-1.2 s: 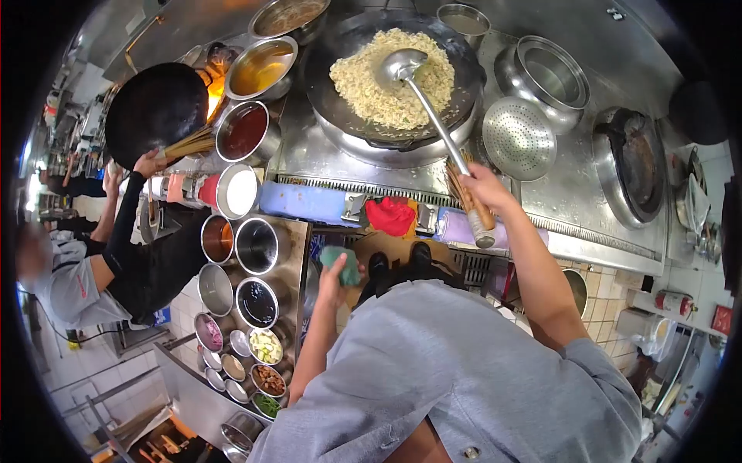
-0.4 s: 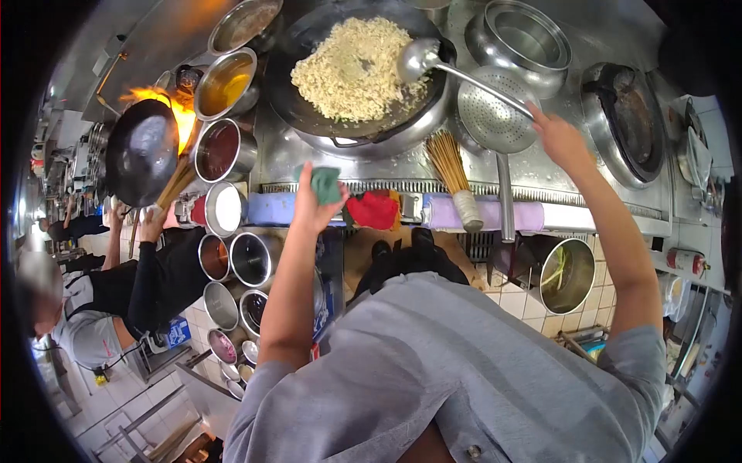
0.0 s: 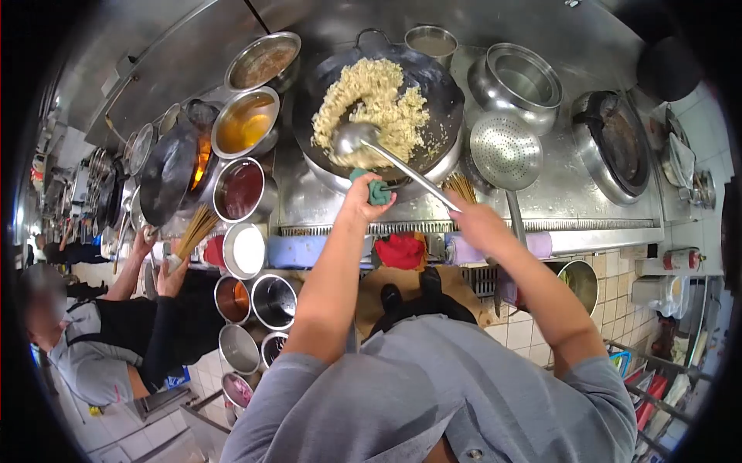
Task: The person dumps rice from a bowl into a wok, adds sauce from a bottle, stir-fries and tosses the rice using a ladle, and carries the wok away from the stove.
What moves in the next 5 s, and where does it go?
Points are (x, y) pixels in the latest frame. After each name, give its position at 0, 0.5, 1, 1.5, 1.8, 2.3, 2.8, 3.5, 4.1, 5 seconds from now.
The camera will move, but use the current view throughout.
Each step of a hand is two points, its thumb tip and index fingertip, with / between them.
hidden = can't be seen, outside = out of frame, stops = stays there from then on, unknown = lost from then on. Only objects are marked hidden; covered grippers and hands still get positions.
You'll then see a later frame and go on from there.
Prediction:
large black wok: (378, 112) (374, 106) (373, 141) (371, 122) (374, 122) (383, 139) (390, 138) (391, 142) (416, 174) (554, 402)
long steel ladle with wooden handle: (405, 169) (396, 163) (440, 220) (426, 217) (425, 184) (472, 186) (406, 222) (430, 211) (489, 295) outside
green cloth: (373, 189) (378, 185) (377, 217) (374, 205) (377, 205) (389, 236) (379, 236) (375, 236) (369, 274) (500, 405)
fried rice: (371, 110) (375, 109) (367, 169) (361, 149) (366, 141) (375, 122) (382, 176) (385, 165) (423, 208) (550, 428)
left hand: (379, 171)/(382, 177) (383, 169)/(392, 174) (381, 203)/(386, 204) (384, 199)/(383, 203) (386, 191)/(389, 197) (395, 230)/(391, 223) (387, 222)/(389, 225) (382, 225)/(384, 226) (379, 266)/(378, 268) (508, 407)/(503, 408)
right hand: (454, 214)/(448, 191) (443, 213)/(443, 190) (508, 280)/(497, 243) (479, 285)/(473, 247) (475, 235)/(463, 201) (471, 234)/(482, 208) (414, 233)/(408, 237) (433, 288)/(431, 274) (491, 362)/(481, 339) outside

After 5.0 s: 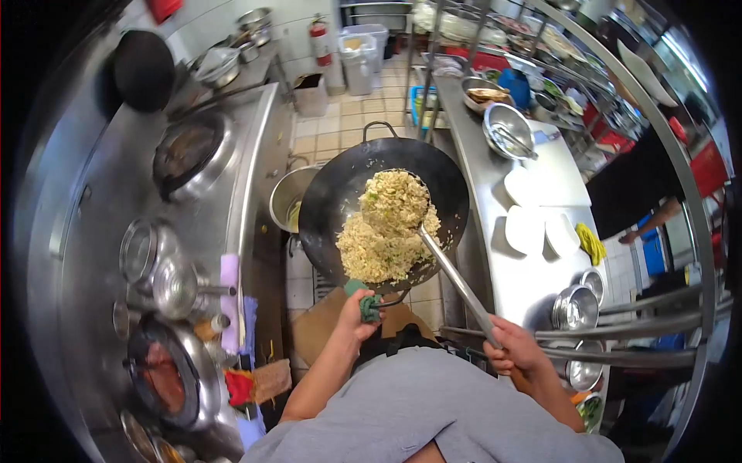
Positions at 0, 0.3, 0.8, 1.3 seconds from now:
large black wok: (384, 215) (420, 210) (436, 210) (408, 205)
long steel ladle with wooden handle: (449, 271) (469, 284) (555, 224) (479, 240)
green cloth: (364, 301) (369, 282) (382, 271) (374, 256)
fried rice: (386, 231) (425, 228) (428, 231) (409, 225)
left hand: (369, 290)/(373, 294) (378, 275)/(381, 279) (391, 262)/(393, 267) (382, 244)/(386, 248)
right hand: (492, 328)/(475, 318) (484, 324)/(467, 318) (553, 258)/(553, 251) (460, 289)/(462, 295)

